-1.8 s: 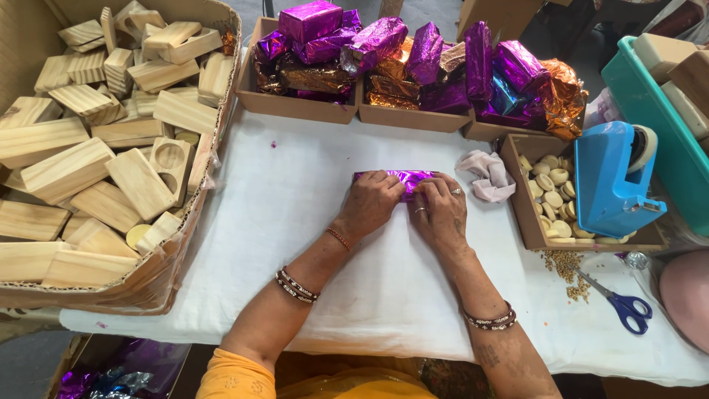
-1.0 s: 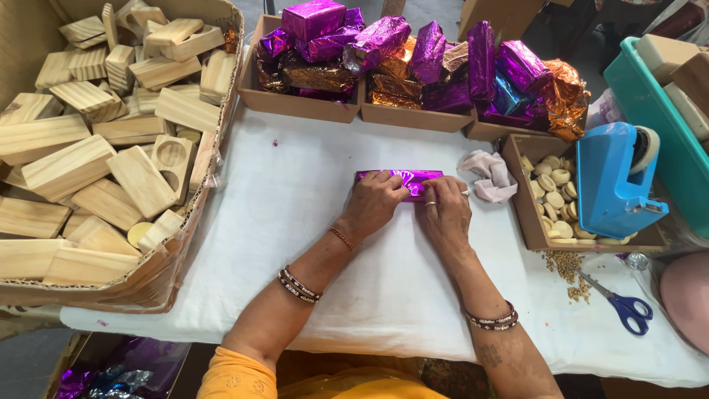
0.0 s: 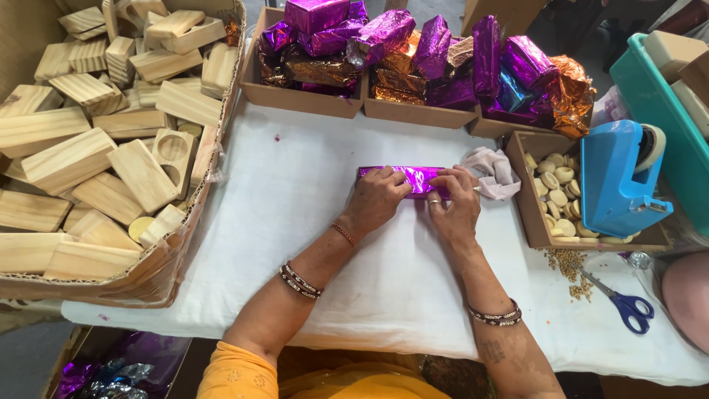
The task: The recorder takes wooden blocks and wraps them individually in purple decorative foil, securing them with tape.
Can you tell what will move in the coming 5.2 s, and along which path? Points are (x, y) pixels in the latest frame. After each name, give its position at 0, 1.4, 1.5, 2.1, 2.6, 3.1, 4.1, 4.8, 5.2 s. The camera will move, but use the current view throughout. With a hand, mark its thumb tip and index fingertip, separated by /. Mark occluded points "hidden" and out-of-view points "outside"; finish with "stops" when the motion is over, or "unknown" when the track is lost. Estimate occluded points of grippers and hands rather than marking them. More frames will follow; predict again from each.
right hand: (431, 195)/(433, 186) (440, 179)/(436, 178) (428, 182)/(428, 179) (426, 199)/(422, 188) (440, 192)/(435, 182) (421, 201)/(419, 184) (492, 171)/(490, 166) (654, 193)/(659, 197) (648, 189)/(649, 190)

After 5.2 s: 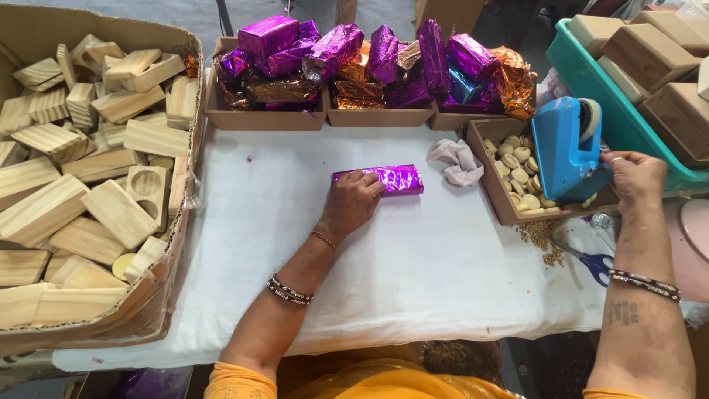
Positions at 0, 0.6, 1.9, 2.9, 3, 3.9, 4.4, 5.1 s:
piece of clear tape: (602, 162) (604, 170) hidden (405, 181) (407, 179) (400, 185) hidden hidden
right hand: (603, 153)/(604, 154) (611, 171)/(613, 168) (507, 187)/(511, 181) (407, 186)/(411, 182) (409, 183)/(413, 180) (402, 187)/(406, 186) (401, 188)/(409, 189) (410, 193)/(407, 181)

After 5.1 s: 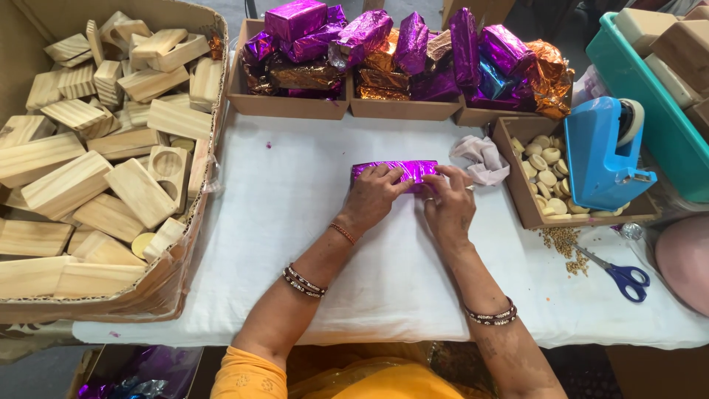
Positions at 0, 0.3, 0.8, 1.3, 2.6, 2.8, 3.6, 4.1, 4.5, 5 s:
wooden block wrapped in purple foil: (395, 175) (395, 175) (396, 176) (400, 173) (411, 169) (417, 168) (430, 164) (427, 164) (428, 157) (413, 171)
left hand: (392, 186)/(410, 180) (394, 185)/(410, 179) (405, 200)/(409, 166) (398, 195)/(399, 160) (394, 166)/(408, 173) (400, 169)/(406, 168) (401, 190)/(407, 158) (396, 184)/(406, 159) (412, 190)/(399, 150) (411, 202)/(401, 164)
right hand: (429, 190)/(427, 179) (424, 191)/(423, 174) (444, 186)/(452, 170) (444, 181)/(452, 171) (431, 163)/(419, 165) (437, 161)/(425, 162) (452, 154)/(440, 150) (448, 156)/(438, 149) (435, 165)/(451, 141) (423, 181)/(427, 156)

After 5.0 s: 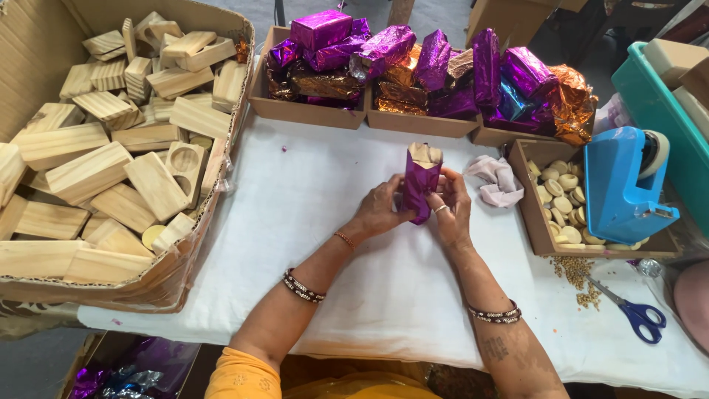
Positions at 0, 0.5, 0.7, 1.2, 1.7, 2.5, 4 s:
wooden block wrapped in purple foil: (421, 184) (414, 191) (417, 191) (416, 198) stops
left hand: (417, 215)/(409, 176) (407, 187)/(397, 165) (410, 189)/(398, 167) (416, 195)/(413, 184) (415, 193)/(402, 157) (409, 195)/(415, 189) (414, 193)/(417, 183)
right hand: (430, 194)/(436, 170) (424, 198)/(434, 174) (429, 195)/(445, 177) (428, 195)/(429, 187) (428, 196)/(438, 171) (424, 196)/(426, 191) (431, 193)/(427, 183)

